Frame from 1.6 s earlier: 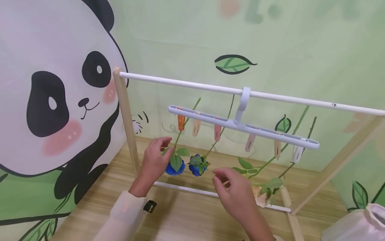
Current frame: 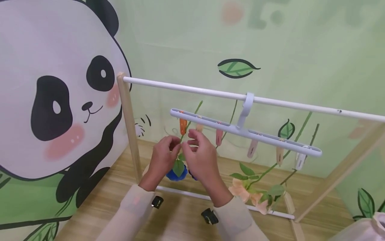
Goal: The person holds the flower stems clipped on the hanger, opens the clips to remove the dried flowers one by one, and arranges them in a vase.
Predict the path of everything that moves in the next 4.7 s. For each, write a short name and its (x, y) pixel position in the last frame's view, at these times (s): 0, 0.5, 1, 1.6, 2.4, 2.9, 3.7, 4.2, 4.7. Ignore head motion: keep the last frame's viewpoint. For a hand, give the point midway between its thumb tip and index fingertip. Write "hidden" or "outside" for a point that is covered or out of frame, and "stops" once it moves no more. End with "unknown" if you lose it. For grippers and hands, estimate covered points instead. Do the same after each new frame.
large blue rose with green stem: (178, 164) (176, 167) (176, 169) (175, 169) (174, 171) (173, 171) (169, 176) (164, 181) (155, 191)
left hand: (180, 141) (178, 142) (180, 142) (177, 143) (178, 142) (177, 144) (174, 149) (170, 155) (164, 164)
right hand: (184, 135) (182, 128) (182, 123) (179, 120) (180, 119) (180, 120) (179, 123) (179, 123) (180, 120)

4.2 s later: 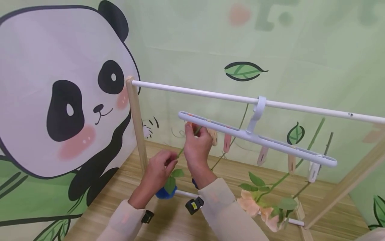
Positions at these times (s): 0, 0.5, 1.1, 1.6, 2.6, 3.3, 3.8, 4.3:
large blue rose with green stem: (170, 182) (161, 191) (155, 195) (158, 189) (164, 183) (144, 180) (145, 180) (152, 180)
left hand: (177, 156) (170, 165) (167, 167) (167, 167) (172, 166) (181, 169) (186, 173) (192, 176)
right hand: (186, 125) (187, 122) (188, 124) (192, 129) (198, 143) (200, 157) (197, 172) (200, 180)

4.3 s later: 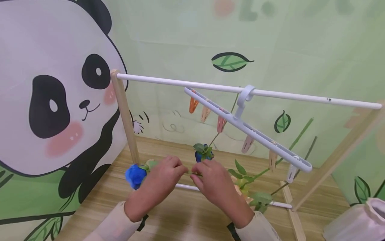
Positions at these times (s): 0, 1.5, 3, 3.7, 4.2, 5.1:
large blue rose with green stem: (143, 173) (153, 180) (199, 151) (234, 137) (259, 130) (325, 129)
blue rose with thin stem: (205, 150) (205, 150) (205, 150) (209, 161) (213, 155) (216, 151)
left hand: (182, 168) (192, 175) (205, 176) (209, 154) (209, 146) (212, 141)
right hand: (190, 171) (198, 173) (233, 168) (256, 166) (272, 164) (312, 165)

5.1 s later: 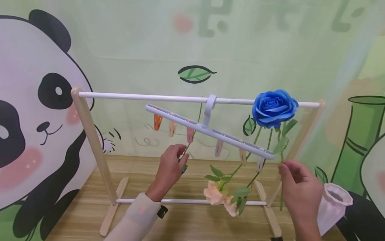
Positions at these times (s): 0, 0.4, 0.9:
large blue rose with green stem: (279, 127) (297, 124) (325, 120)
right hand: (273, 160) (285, 159) (303, 157)

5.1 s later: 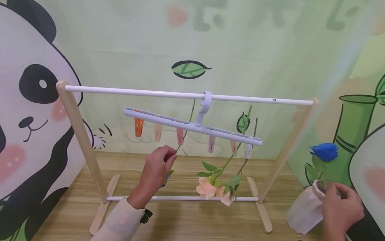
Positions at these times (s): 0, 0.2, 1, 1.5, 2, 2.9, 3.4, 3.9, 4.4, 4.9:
large blue rose with green stem: (322, 163) (330, 166) (326, 165) stops
right hand: (321, 178) (320, 177) (281, 162) (245, 153) (227, 150) (194, 144) (184, 138) (179, 131) stops

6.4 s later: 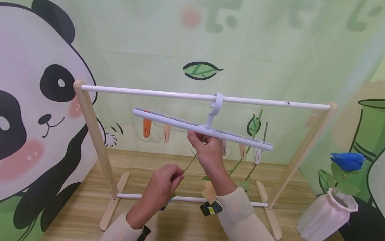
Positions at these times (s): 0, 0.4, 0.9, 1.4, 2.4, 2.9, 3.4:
blue rose with thin stem: (182, 175) (179, 182) (178, 184) (176, 185) (171, 179) (168, 175) (165, 173)
left hand: (182, 172) (179, 179) (178, 182) (176, 183) (170, 177) (167, 173) (166, 170)
right hand: (187, 130) (187, 130) (187, 129) (187, 129) (200, 136) (205, 138) (206, 145)

